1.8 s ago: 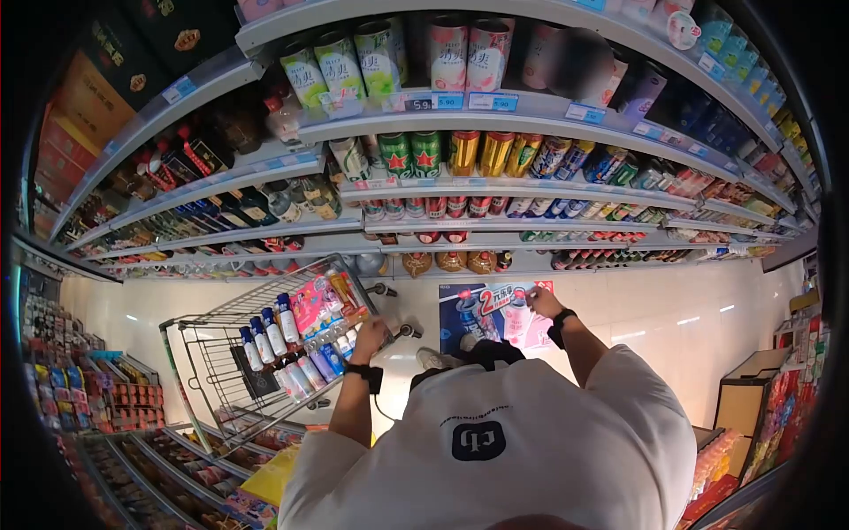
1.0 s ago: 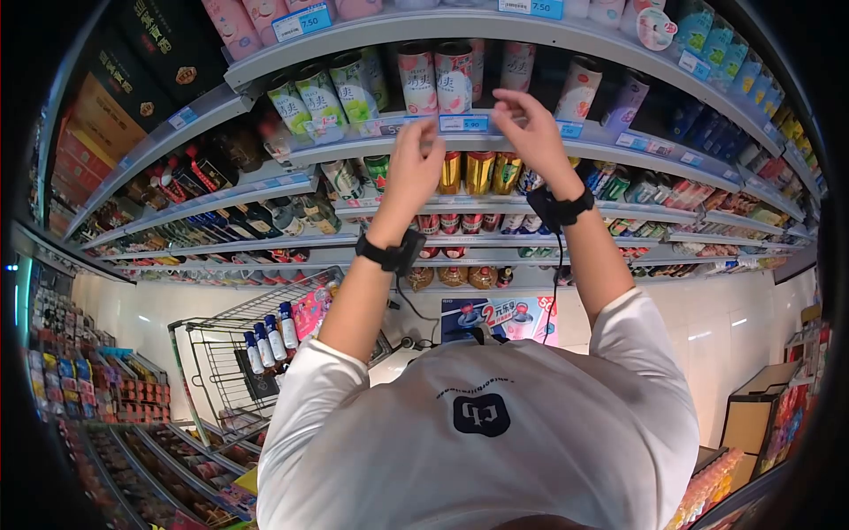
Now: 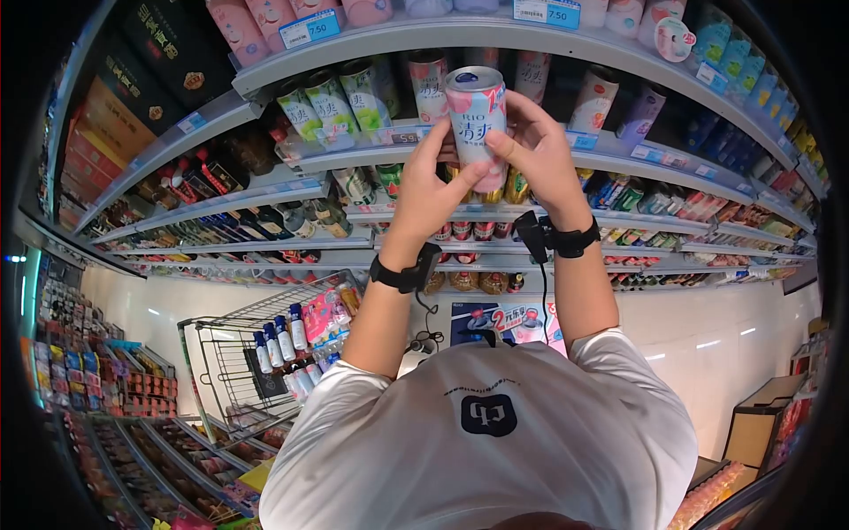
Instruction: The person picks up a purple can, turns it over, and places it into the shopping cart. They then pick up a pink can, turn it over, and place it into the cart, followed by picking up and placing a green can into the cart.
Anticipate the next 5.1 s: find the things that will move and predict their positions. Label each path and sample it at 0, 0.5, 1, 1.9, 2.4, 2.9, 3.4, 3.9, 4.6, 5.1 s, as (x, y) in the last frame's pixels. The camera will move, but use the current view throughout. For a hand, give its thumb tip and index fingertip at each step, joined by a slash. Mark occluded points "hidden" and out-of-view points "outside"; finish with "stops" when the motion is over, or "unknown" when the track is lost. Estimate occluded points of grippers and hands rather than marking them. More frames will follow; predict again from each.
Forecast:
pink RIO can: (478, 129) (447, 160) (440, 169) (411, 204) (371, 210) (362, 254) (315, 336) (279, 422) (259, 423) (281, 363)
left hand: (482, 162)/(453, 113) (447, 178)/(437, 156) (425, 185)/(425, 167) (386, 209)/(392, 192) (354, 218)/(359, 201) (363, 260)/(352, 246) (313, 341)/(292, 324) (275, 425)/(260, 405) (259, 417)/(251, 405) (282, 361)/(284, 358)
right hand: (486, 135)/(491, 95) (468, 170)/(449, 155) (451, 177)/(446, 151) (405, 217)/(418, 173) (371, 227)/(371, 185) (373, 248)/(353, 223) (325, 323)/(303, 301) (280, 420)/(267, 396) (260, 412)/(256, 410) (283, 359)/(286, 353)

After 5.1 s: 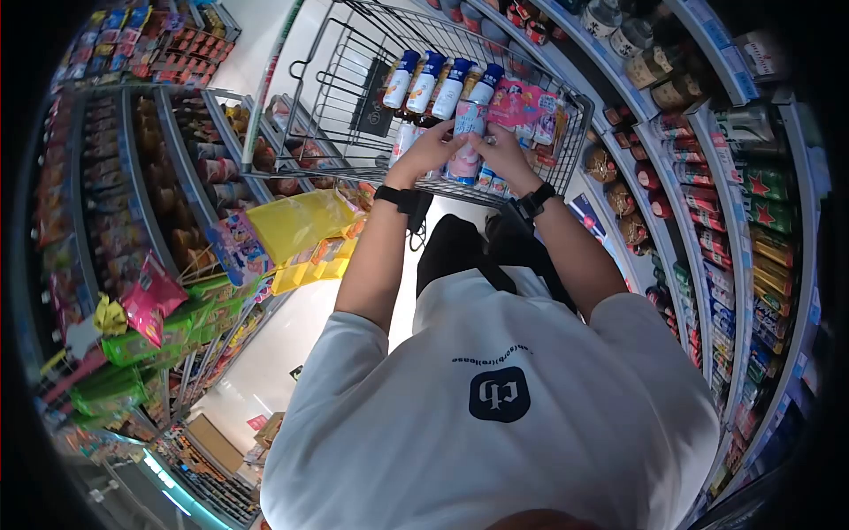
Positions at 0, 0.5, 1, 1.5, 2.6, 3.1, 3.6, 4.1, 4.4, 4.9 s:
pink RIO can: (466, 140) (451, 159) (446, 160) stops
left hand: (466, 137)/(463, 130) (452, 153)/(451, 161) (450, 159)/(445, 166) (449, 150)/(439, 163) (434, 149)/(430, 162) (430, 141)/(425, 154) (403, 123)/(401, 133) (407, 147)/(406, 147) (460, 170)/(458, 172) (579, 213)/(575, 210)
right hand: (470, 135)/(472, 127) (447, 155)/(457, 162) (443, 158)/(450, 162) (443, 163)/(449, 166) (437, 153)/(449, 161) (438, 149)/(444, 155) (480, 145)/(479, 152) (573, 259)/(572, 261) (578, 304)/(578, 308) (615, 332)/(609, 332)

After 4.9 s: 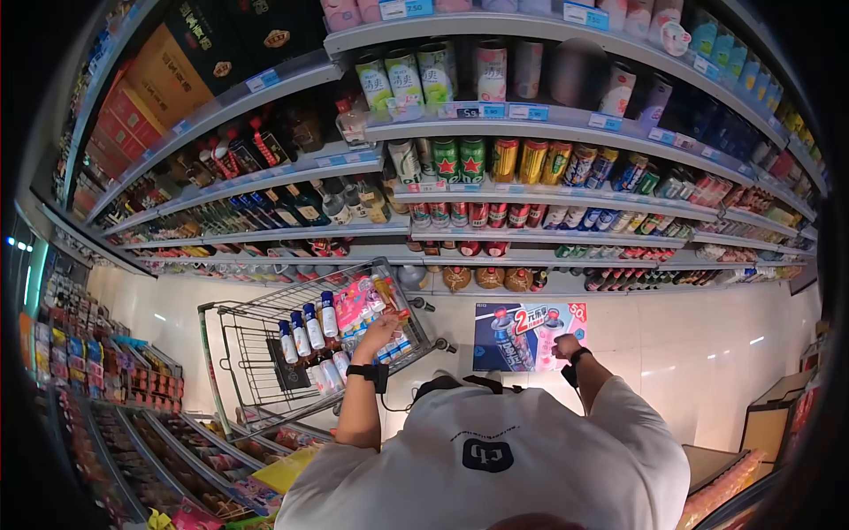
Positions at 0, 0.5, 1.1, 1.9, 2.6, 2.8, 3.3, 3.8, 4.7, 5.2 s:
green RIO can: (436, 76) (436, 76) (436, 76) (437, 71) (423, 147) (417, 158) (405, 179) (400, 200) (447, 204) (455, 213)
left hand: (396, 318)/(400, 319) (418, 263)/(423, 263) (425, 104)/(421, 90) (435, 82)/(420, 66) (409, 142)/(407, 132) (395, 158)/(397, 151) (378, 186)/(386, 173) (368, 209)/(378, 190) (424, 208)/(429, 195) (452, 219)/(449, 212)
right hand: (553, 339)/(550, 344) (542, 276)/(540, 272) (465, 99)/(464, 85) (438, 84)/(458, 73) (432, 131)/(424, 126) (430, 150)/(409, 152) (413, 173)/(398, 165) (404, 195)/(388, 191) (451, 195)/(441, 188) (473, 216)/(459, 195)

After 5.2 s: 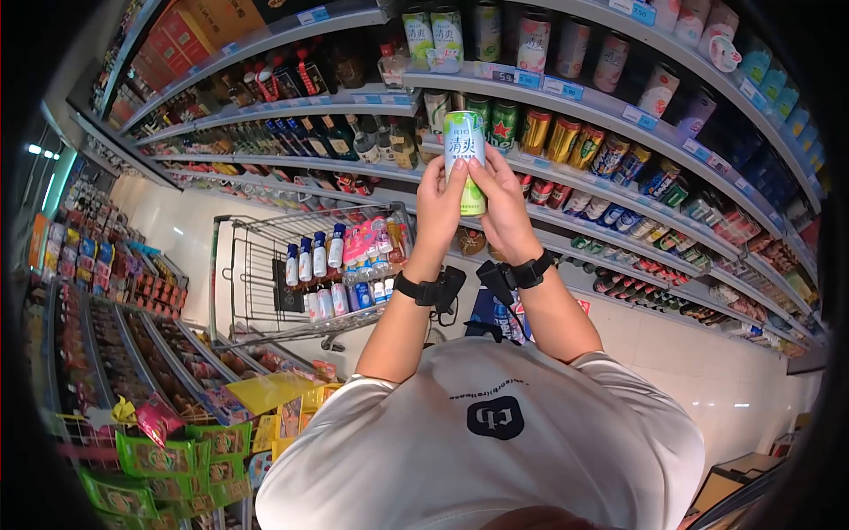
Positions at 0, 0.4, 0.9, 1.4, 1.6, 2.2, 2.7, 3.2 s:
green RIO can: (466, 162) (444, 192) (374, 224) (258, 272) (243, 286) (272, 288) (313, 308) (313, 306)
left hand: (457, 162)/(458, 158) (431, 191)/(432, 181) (350, 230)/(352, 214) (247, 274)/(260, 267) (236, 287)/(249, 280) (268, 286)/(275, 286) (312, 309)/(314, 311) (311, 305)/(311, 310)
right hand: (476, 163)/(471, 143) (461, 184)/(454, 161) (378, 209)/(369, 194) (260, 262)/(264, 255) (243, 278)/(244, 280) (269, 284)/(275, 284) (311, 306)/(318, 308) (313, 307)/(321, 297)

